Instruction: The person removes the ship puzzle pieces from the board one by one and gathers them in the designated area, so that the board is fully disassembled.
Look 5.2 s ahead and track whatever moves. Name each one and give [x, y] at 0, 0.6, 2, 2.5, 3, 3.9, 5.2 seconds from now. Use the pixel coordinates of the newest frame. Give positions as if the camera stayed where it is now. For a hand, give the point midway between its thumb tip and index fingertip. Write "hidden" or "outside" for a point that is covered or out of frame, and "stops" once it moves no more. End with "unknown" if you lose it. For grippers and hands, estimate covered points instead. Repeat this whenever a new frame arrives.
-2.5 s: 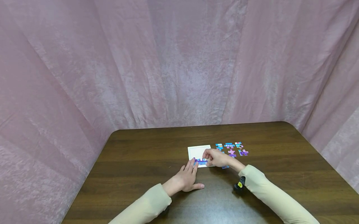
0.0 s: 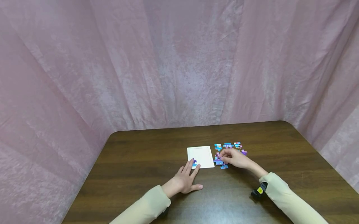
blue-purple edge puzzle piece: [219, 162] [224, 162] [234, 164] stops
right hand: [218, 158] [224, 158] [232, 159] [222, 157] [213, 159] [197, 162] [198, 156]

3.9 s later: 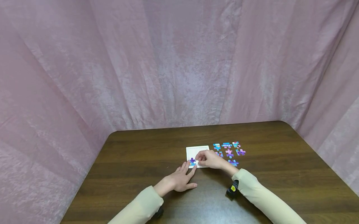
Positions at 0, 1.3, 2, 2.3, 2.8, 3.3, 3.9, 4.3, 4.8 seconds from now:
light blue and purple corner puzzle piece: [193, 163] [196, 157] [207, 156] [211, 157] [213, 158] [215, 158] [219, 159] [223, 159] [226, 160]
right hand: [196, 161] [197, 155] [207, 154] [211, 154] [213, 155] [215, 155] [219, 156] [223, 156] [227, 156]

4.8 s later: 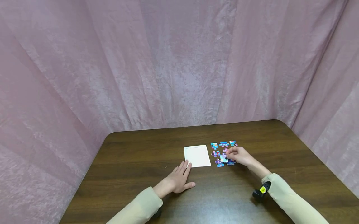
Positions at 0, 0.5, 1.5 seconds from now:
light blue and purple corner puzzle piece: [224, 159] [231, 158] [240, 158]
right hand: [224, 155] [230, 155] [238, 155]

